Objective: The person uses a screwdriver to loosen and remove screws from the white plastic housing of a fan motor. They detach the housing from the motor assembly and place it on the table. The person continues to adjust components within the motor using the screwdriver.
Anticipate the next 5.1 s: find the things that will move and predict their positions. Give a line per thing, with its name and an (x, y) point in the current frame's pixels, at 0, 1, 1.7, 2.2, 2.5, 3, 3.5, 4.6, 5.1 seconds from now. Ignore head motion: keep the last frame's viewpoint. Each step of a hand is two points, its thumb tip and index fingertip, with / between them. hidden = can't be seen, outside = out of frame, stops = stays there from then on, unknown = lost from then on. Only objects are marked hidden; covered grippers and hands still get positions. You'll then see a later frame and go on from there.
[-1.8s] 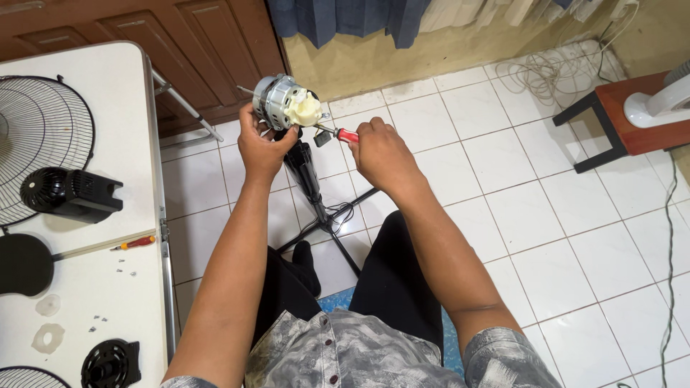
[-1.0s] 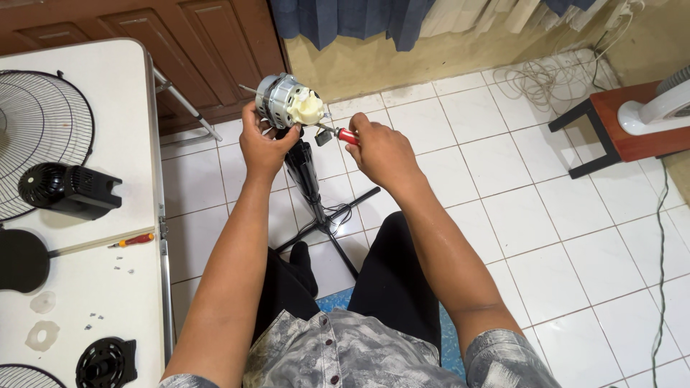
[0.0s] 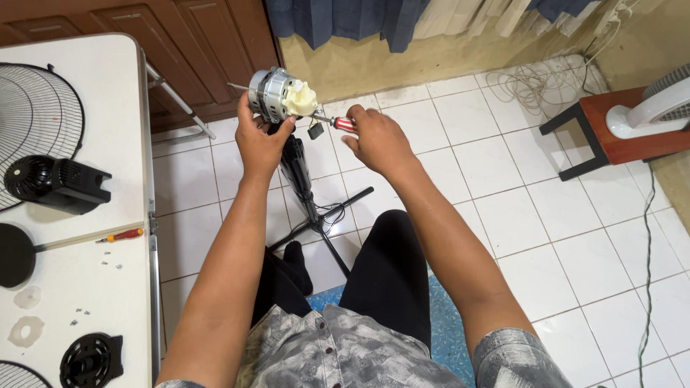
left hand: (295, 118)/(255, 89) (289, 124)/(245, 92) (286, 121)/(245, 102) (280, 120)/(285, 124) (285, 123)/(296, 117) (289, 121)/(297, 114) (289, 123)/(297, 117) stops
right hand: (346, 140)/(354, 121) (346, 138)/(351, 122) (344, 140)/(347, 121) (348, 136)/(345, 122) (345, 135)/(343, 117) (348, 131)/(350, 124) (346, 137)/(349, 114) (339, 142)/(348, 125) (337, 142)/(341, 126)

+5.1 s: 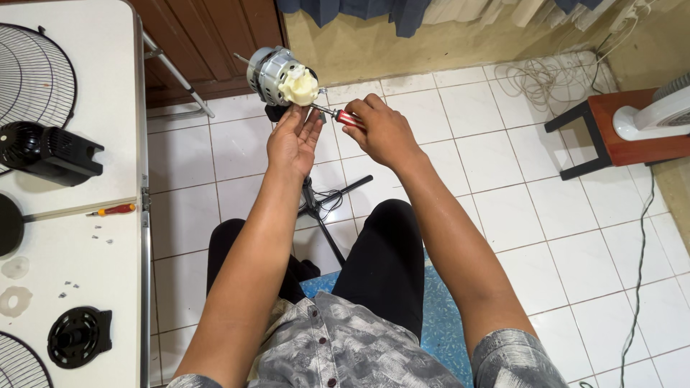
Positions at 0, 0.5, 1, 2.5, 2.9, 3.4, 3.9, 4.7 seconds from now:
red-handled screwdriver: (343, 116) (344, 115) (341, 128) (298, 179) (215, 227) (180, 244) (188, 230) (171, 231)
silver fan motor: (272, 74) (271, 75) (275, 77) (294, 88) stops
small metal screw: hidden hidden hidden (266, 163) (186, 211) (102, 263) (105, 254) (110, 238)
left hand: (296, 109)/(301, 100) (295, 112)/(298, 103) (297, 109)/(301, 106) (251, 158)/(262, 157) (149, 230)/(153, 226) (113, 247)/(108, 248) (113, 249)/(110, 246) (130, 272)/(117, 264)
right hand: (344, 129)/(349, 113) (345, 128)/(349, 111) (349, 142)/(352, 128) (300, 189)/(298, 173) (215, 234)/(209, 216) (178, 252)/(172, 236) (186, 239)/(184, 224) (176, 242)/(175, 223)

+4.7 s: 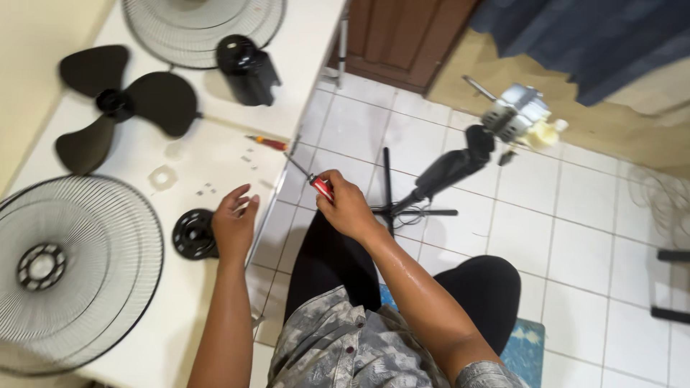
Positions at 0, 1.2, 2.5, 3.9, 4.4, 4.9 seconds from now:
red-handled screwdriver: (317, 182) (562, 149) (556, 159) (482, 196) (391, 190) (326, 184)
white plastic gear housing: (542, 134) (542, 134) (555, 152) (474, 188) (367, 195) (271, 195)
left hand: (257, 199)/(248, 186) (475, 130)/(470, 102) (513, 103)/(514, 76) (448, 185)/(450, 168) (349, 191)/(346, 181) (256, 191)/(256, 193)
right hand: (317, 194)/(322, 177) (527, 145)/(563, 125) (515, 156)/(540, 148) (445, 200)/(471, 176) (361, 203)/(374, 182) (308, 188)/(311, 184)

